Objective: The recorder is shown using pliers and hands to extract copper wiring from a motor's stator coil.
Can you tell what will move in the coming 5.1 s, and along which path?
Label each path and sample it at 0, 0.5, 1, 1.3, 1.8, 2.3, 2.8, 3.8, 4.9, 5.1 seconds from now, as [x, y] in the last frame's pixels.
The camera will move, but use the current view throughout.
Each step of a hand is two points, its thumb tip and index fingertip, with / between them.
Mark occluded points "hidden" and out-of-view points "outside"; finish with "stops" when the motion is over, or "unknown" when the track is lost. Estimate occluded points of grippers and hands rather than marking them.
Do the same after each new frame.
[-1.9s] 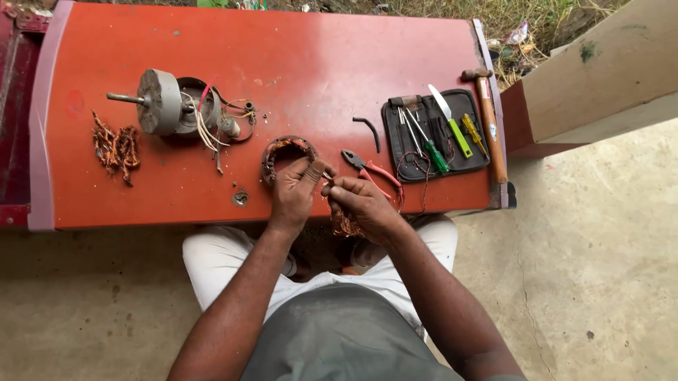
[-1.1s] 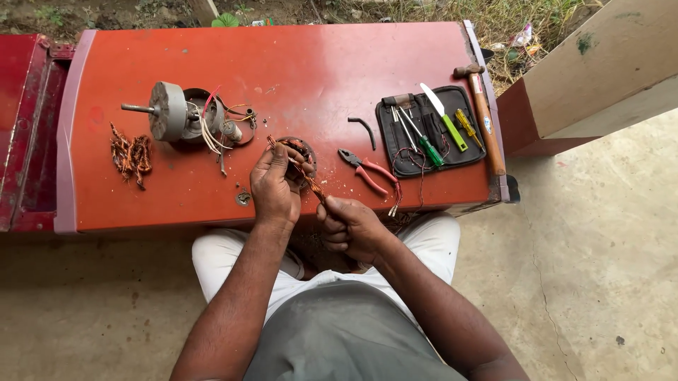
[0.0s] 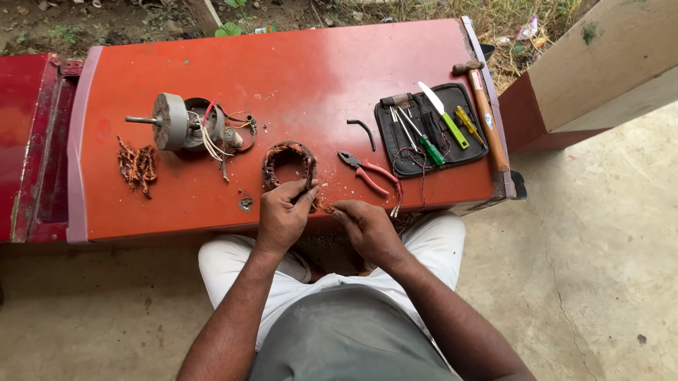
twisted hank of copper wire: [325, 208] [328, 194] [334, 204] [333, 214] [332, 220] [329, 219] [318, 213] [317, 213] [309, 225] [308, 221]
left hand: [313, 189]/[315, 180] [311, 200]/[319, 188] [315, 218]/[319, 188] [311, 222]/[323, 198] [317, 226]/[319, 232] [319, 233]/[313, 211] [315, 226]/[305, 198] [307, 222]/[306, 197] [296, 235]/[293, 209] [297, 229]/[288, 212]
right hand: [335, 214]/[334, 206] [340, 205]/[339, 175] [353, 199]/[346, 191] [351, 209]/[342, 205] [351, 223]/[345, 212] [344, 223]/[337, 217] [336, 214]/[332, 208] [327, 222]/[323, 216] [323, 225]/[327, 237] [319, 223]/[320, 228]

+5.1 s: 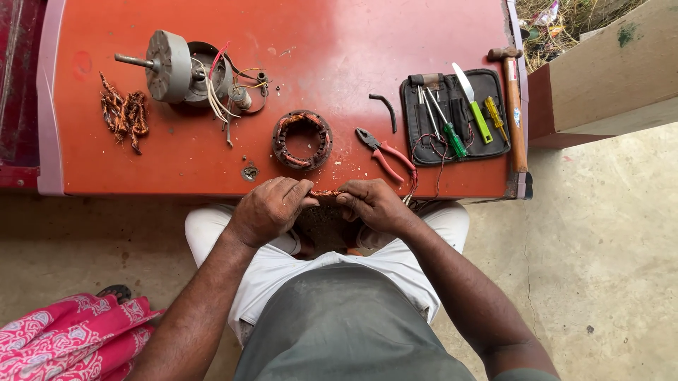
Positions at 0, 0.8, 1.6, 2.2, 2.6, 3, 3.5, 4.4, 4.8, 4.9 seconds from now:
ring-shaped motor stator with copper windings: [302, 140] [302, 140] [302, 140] [302, 140] [320, 144] [327, 140] [334, 144] [318, 151] [308, 154] [308, 155]
twisted hank of copper wire: [326, 195] [317, 185] [167, 135] hidden hidden hidden hidden hidden hidden hidden
left hand: [315, 203]/[308, 184] [304, 198]/[295, 183] [174, 153]/[169, 154] [263, 143]/[257, 136] [322, 143]/[300, 127] [332, 126]/[314, 121] [339, 123]/[327, 120] [284, 123]/[280, 134] [305, 184]/[303, 166] [305, 184]/[303, 170]
right hand: [338, 198]/[336, 203] [333, 191]/[332, 186] [293, 203]/[288, 191] [348, 151]/[360, 146] [340, 156]/[335, 152] [339, 160]/[343, 155] [343, 159]/[342, 163] [334, 169]/[341, 151] [316, 184]/[319, 163] [316, 184]/[321, 169]

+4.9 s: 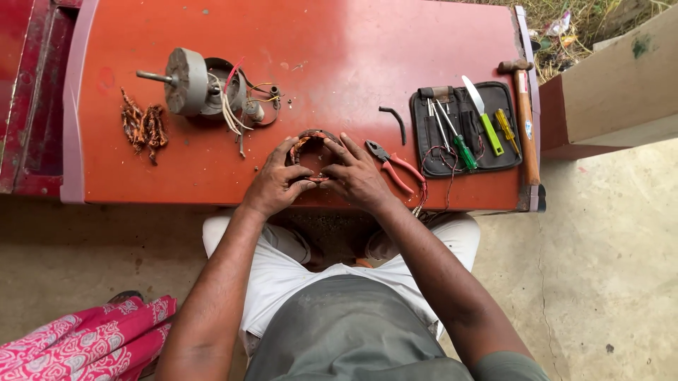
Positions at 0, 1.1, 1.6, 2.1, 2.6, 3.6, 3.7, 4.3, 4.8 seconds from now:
left hand: [311, 186]/[309, 172] [310, 185]/[307, 173] [313, 183]/[309, 172] [313, 179]/[308, 174] [309, 189]/[308, 173] [309, 181]/[308, 181] [308, 179]/[307, 180] [296, 157]/[284, 141] [297, 156]/[293, 139]
right hand: [322, 187]/[327, 172] [321, 185]/[319, 172] [319, 181]/[321, 171] [319, 179]/[320, 171] [319, 182]/[320, 172] [317, 185]/[315, 175] [317, 184]/[315, 176] [333, 158]/[342, 138] [326, 165]/[342, 144]

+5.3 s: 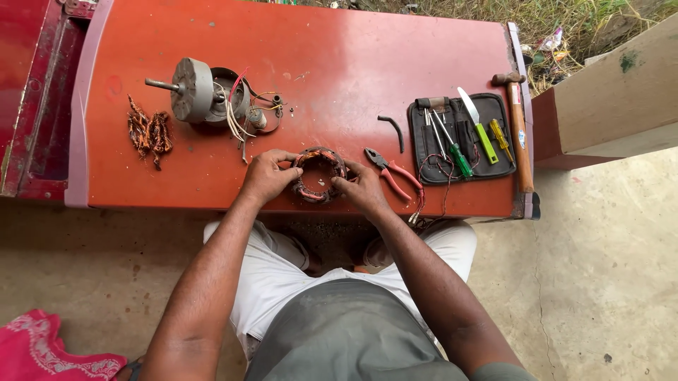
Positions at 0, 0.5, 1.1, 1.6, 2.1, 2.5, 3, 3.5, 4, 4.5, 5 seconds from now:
ring-shaped motor stator with copper windings: [319, 175] [320, 181] [333, 175] [337, 180] [338, 180] [339, 182] [335, 179] [339, 177] [337, 181] [338, 181] [339, 175]
left hand: [299, 171]/[299, 157] [287, 169]/[289, 164] [316, 197]/[312, 169] [324, 205]/[325, 187] [330, 206]/[325, 192] [335, 203]/[327, 196] [326, 193]/[327, 187] [330, 200]/[334, 197] [336, 203]/[331, 197] [336, 188]/[339, 186] [330, 203]/[335, 188]
right hand: [335, 181]/[340, 161] [337, 175]/[355, 152] [345, 194]/[350, 176] [330, 208]/[339, 194] [338, 207]/[344, 193] [340, 205]/[344, 198] [343, 197]/[343, 191] [342, 204]/[341, 199] [343, 202]/[343, 196] [345, 195]/[346, 188] [342, 207]/[341, 188]

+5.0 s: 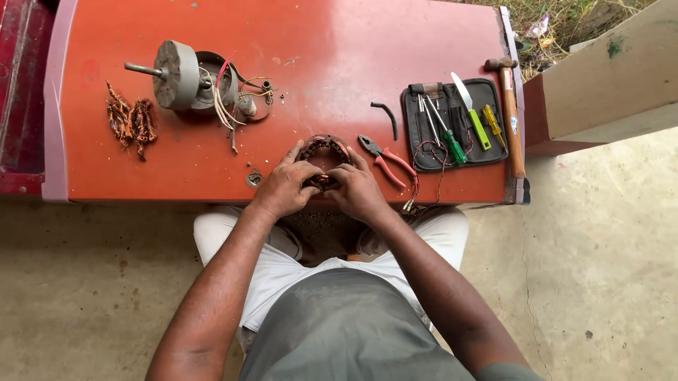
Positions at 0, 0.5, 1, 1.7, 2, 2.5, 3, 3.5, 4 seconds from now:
ring-shaped motor stator with copper windings: [324, 162] [326, 162] [321, 165] [307, 155] stops
pile of copper wire scraps: [131, 121] [131, 121] [131, 121] [150, 124] [145, 124] [151, 126] [148, 120] [144, 120] [141, 120]
left hand: [316, 191]/[320, 175] [321, 188]/[319, 180] [290, 176]/[285, 159] [161, 133]/[152, 127] [163, 135]/[159, 130] [159, 133]/[156, 127] [165, 137]/[153, 127] [174, 127]/[137, 115] [172, 133]/[143, 121]
right hand: [328, 195]/[326, 176] [332, 193]/[328, 180] [325, 186]/[327, 180] [171, 140]/[194, 132] [178, 141]/[184, 137] [186, 134]/[184, 130] [189, 154]/[173, 135] [211, 148]/[196, 118] [208, 145]/[188, 125]

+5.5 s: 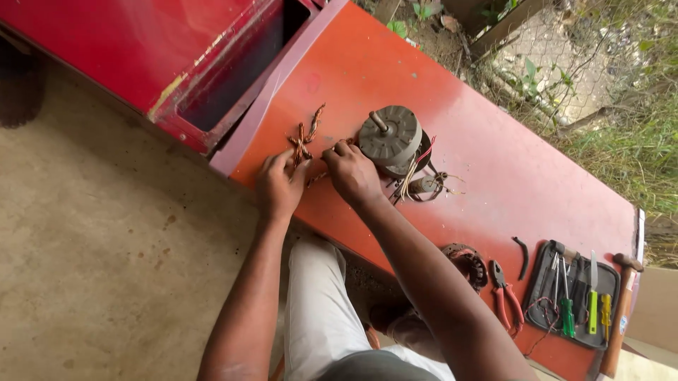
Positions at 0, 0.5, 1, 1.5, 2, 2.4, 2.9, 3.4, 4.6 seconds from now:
pile of copper wire scraps: [306, 146] [329, 151] [330, 145] [332, 151] [324, 146] [320, 142] [329, 142] stops
left hand: [304, 159]/[292, 148] [321, 167]/[318, 163] [326, 154]/[303, 127] [317, 150]/[311, 131] [317, 163]/[307, 132] [313, 164]/[299, 135] [408, 247]/[411, 232] [424, 259]/[430, 239] [423, 273]/[429, 262]
right hand: [332, 164]/[328, 159] [337, 160]/[333, 153] [336, 179]/[337, 152] [332, 185]/[327, 173] [324, 183]/[338, 157] [332, 217]/[336, 192] [460, 273]/[466, 267] [449, 282]/[454, 271] [429, 266]/[427, 256]

